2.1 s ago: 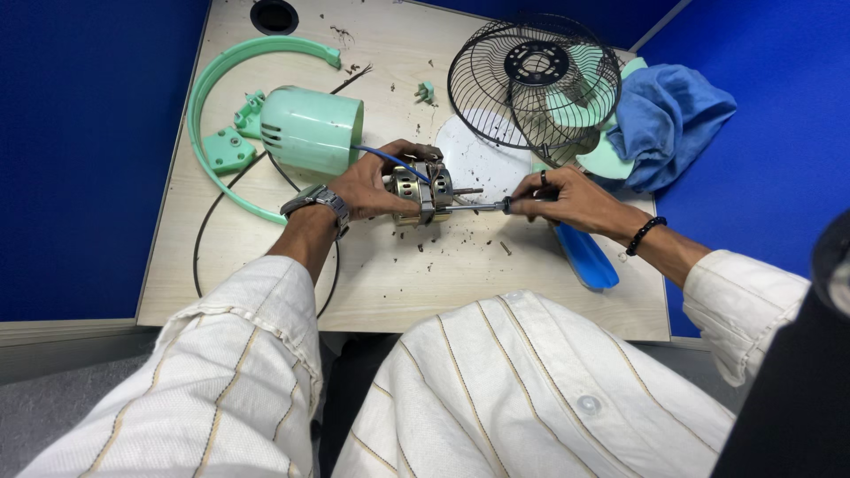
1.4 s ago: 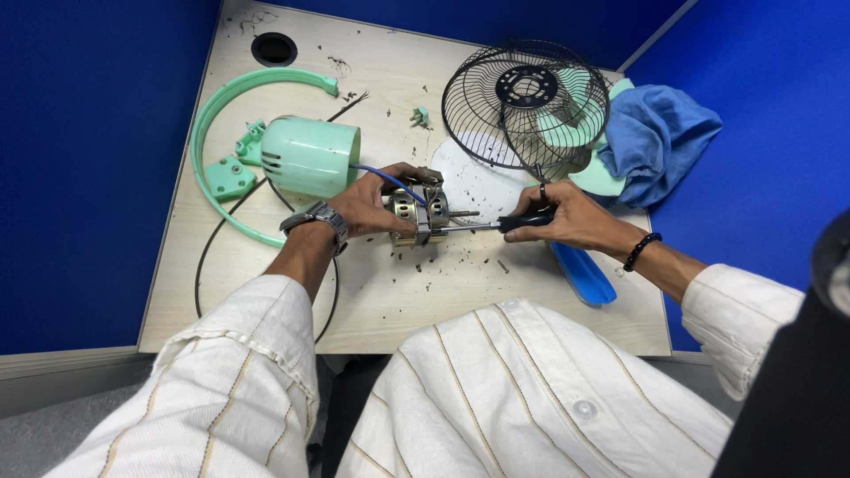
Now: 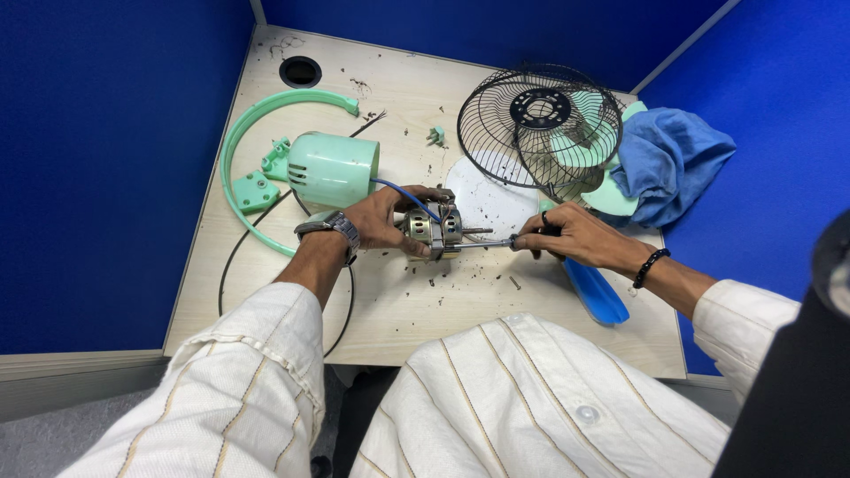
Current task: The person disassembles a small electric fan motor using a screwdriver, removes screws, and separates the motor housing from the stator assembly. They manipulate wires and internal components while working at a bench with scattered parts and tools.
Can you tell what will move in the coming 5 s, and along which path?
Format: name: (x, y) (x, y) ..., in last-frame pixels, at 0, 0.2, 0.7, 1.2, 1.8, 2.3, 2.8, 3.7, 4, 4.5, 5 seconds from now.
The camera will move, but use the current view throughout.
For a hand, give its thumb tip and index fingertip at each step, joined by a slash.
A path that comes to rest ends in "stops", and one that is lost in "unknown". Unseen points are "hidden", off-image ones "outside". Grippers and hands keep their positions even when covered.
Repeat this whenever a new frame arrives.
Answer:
black-handled screwdriver: (511, 242) (512, 242) (512, 242) (509, 254) (508, 249) (510, 253) (503, 260) stops
left hand: (420, 264)/(443, 197) (419, 264)/(439, 198) (423, 262)/(428, 195) (419, 262)/(443, 195) (422, 265)/(450, 194) (421, 265)/(447, 194) (426, 244)/(422, 227) (418, 247)/(413, 232) stops
right hand: (522, 245)/(522, 248) (521, 259)/(525, 246) (517, 260)/(518, 241) (515, 248)/(528, 271) (518, 261)/(512, 246) (514, 244)/(534, 276) (508, 256)/(514, 276) (507, 258)/(519, 280) (504, 282)/(508, 254) (510, 259)/(505, 266) (508, 269)/(508, 263)

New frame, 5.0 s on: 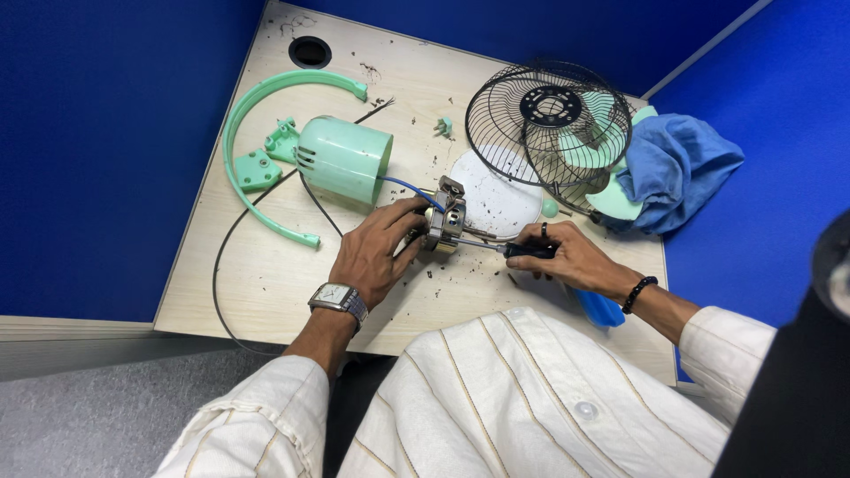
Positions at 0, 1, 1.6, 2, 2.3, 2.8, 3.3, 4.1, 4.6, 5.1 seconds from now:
left hand: (421, 241)/(420, 222) (437, 257)/(423, 201) (441, 252)/(421, 228) (441, 251)/(421, 232) (441, 251)/(422, 237) (439, 252)/(421, 236) (439, 254)/(422, 208) (438, 252)/(430, 205) (424, 241)/(422, 230) (430, 249)/(427, 227)
right hand: (512, 264)/(511, 258) (509, 237)/(519, 267) (512, 272)/(516, 264) (513, 257)/(513, 273) (507, 279)/(507, 250) (512, 246)/(513, 280) (514, 256)/(516, 270) (515, 246)/(520, 270) (513, 274)/(516, 263) (516, 256)/(513, 265)

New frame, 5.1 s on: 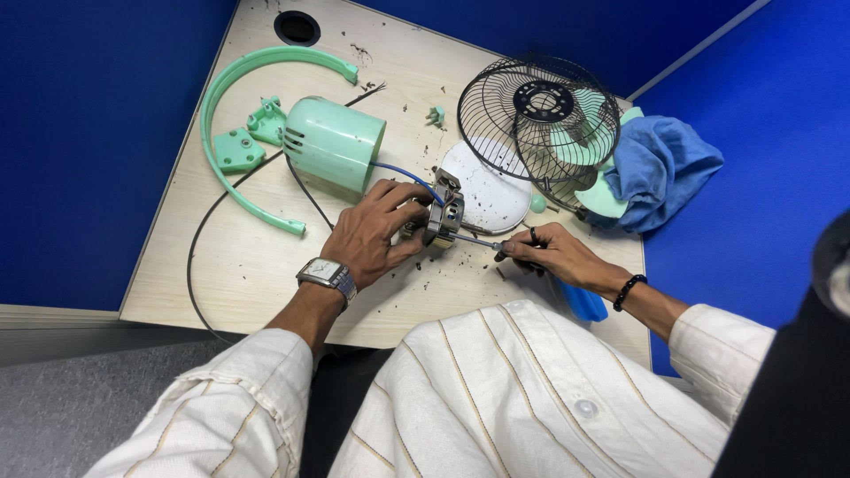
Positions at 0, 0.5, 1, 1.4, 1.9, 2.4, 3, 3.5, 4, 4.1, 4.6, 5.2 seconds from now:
black-handled screwdriver: (499, 247) (500, 248) (501, 240) (500, 242) (501, 242) (501, 244) (501, 246) (499, 245) (504, 247) (501, 248) (521, 187) (469, 170)
left hand: (425, 239)/(423, 216) (425, 238)/(425, 211) (423, 238)/(423, 210) (422, 237)/(422, 205) (421, 239)/(419, 192) (421, 221)/(409, 180) (420, 229)/(412, 192) (415, 231)/(417, 214) (416, 231)/(416, 211) (417, 229)/(410, 194) (425, 242)/(402, 178) (422, 252)/(415, 186)
right hand: (507, 250)/(502, 259) (508, 251)/(509, 249) (512, 242)/(505, 245) (509, 227)/(518, 262) (502, 262)/(506, 238) (506, 268)/(510, 238) (511, 265)/(505, 247) (514, 256)/(501, 246) (511, 237)/(516, 271) (511, 236)/(523, 271) (487, 258)/(498, 211) (453, 247)/(460, 187)

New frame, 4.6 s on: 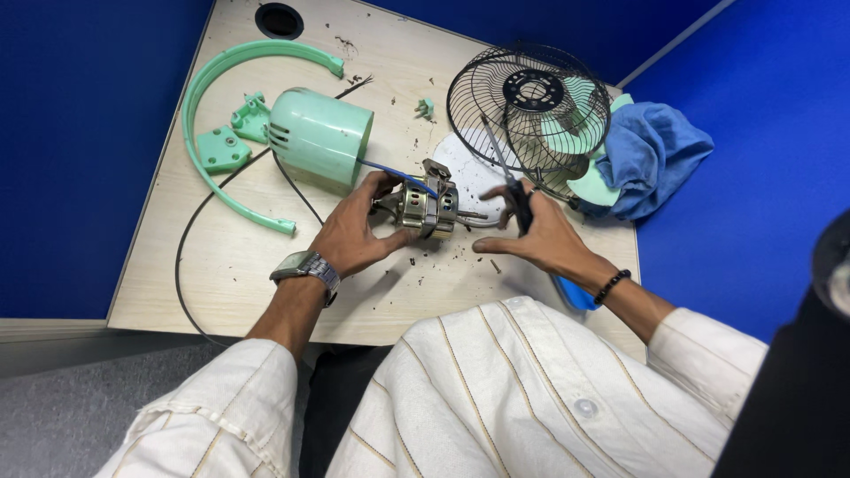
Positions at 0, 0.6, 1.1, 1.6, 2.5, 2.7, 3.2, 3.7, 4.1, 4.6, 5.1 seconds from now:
black-handled screwdriver: (510, 179) (456, 164) (459, 165) (453, 165) (456, 167) (455, 167) (465, 165) (553, 220) (523, 229) (527, 198) (553, 171)
small metal screw: (495, 267) (495, 267) (495, 267) (495, 267) (495, 267) (495, 267) (495, 267) (495, 267) (495, 267) (486, 228) (499, 199)
left hand: (415, 238)/(389, 174) (412, 248)/(403, 182) (422, 250)/(395, 174) (417, 237)/(396, 177) (419, 239)/(393, 176) (420, 240)/(393, 176) (450, 236)/(393, 169) (430, 224)/(393, 170) (424, 223)/(399, 170) (437, 214)/(372, 163) (466, 216)/(452, 198)
right hand: (477, 252)/(487, 204) (443, 242)/(448, 181) (441, 242)/(449, 182) (439, 241)/(454, 187) (443, 240)/(450, 184) (441, 241)/(450, 185) (436, 235)/(452, 177) (516, 259)/(539, 246) (497, 273)/(512, 258) (489, 238)/(517, 229) (503, 206)/(532, 198)

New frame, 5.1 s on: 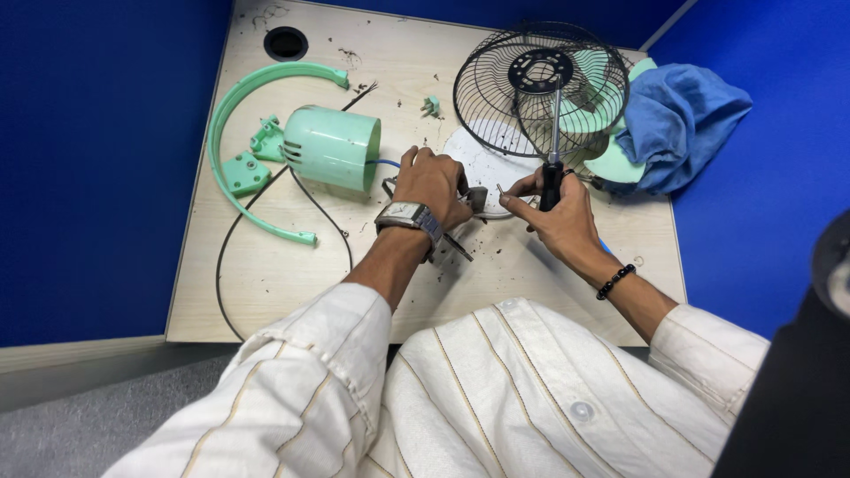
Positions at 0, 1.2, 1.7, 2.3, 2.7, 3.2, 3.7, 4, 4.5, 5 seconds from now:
black-handled screwdriver: (554, 155) (482, 156) (469, 163) (508, 168) (501, 169) (497, 161) (494, 168) (484, 175) (475, 169) (457, 164)
metal fan motor: (436, 208) (420, 203) (420, 209) (416, 209) (420, 209) (425, 205) (424, 212) (417, 214) (414, 220) (410, 219)
black power cord: (218, 266) (218, 266) (218, 266) (218, 266) (218, 266) (210, 277) (207, 280) (211, 282) (211, 274) (211, 274)
small metal screw: (499, 190) (444, 207) (446, 208) (449, 210) hidden hidden hidden hidden hidden hidden
left hand: (468, 210)/(453, 193) (433, 243)/(419, 173) (440, 235)/(425, 182) (444, 241)/(429, 184) (450, 241)/(429, 183) (442, 250)/(430, 175) (438, 252)/(427, 174) (435, 251)/(413, 175) (437, 255)/(413, 189) (434, 257)/(399, 167)
right hand: (503, 198)/(534, 186) (447, 215)/(466, 197) (443, 220)/(463, 206) (456, 219)/(496, 206) (450, 220)/(485, 207) (445, 215)/(480, 196) (445, 223)/(480, 203) (439, 232)/(469, 206) (424, 232)/(457, 206) (415, 227)/(447, 206)

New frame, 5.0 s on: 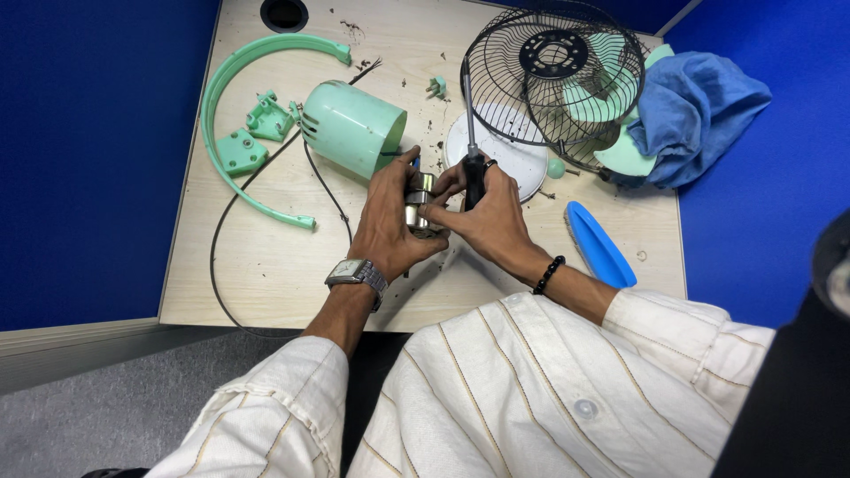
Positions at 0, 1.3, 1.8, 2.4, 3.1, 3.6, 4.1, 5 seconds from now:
black-handled screwdriver: (473, 149) (548, 231) (555, 232) (565, 193) (572, 186) (580, 192) (585, 191) (578, 190)
metal fan motor: (421, 204) (439, 200) stops
mint green motor housing: (353, 127) (385, 125) stops
left hand: (444, 244)/(413, 149) (456, 228)/(449, 180) (399, 201)/(383, 174) (338, 211)/(347, 204) (340, 197)/(329, 188) (303, 105)/(301, 89) (303, 81)/(302, 84) (314, 102)/(310, 102)
right hand: (427, 212)/(460, 192) (520, 290)/(545, 270) (530, 269)/(552, 257) (539, 229)/(562, 224) stops

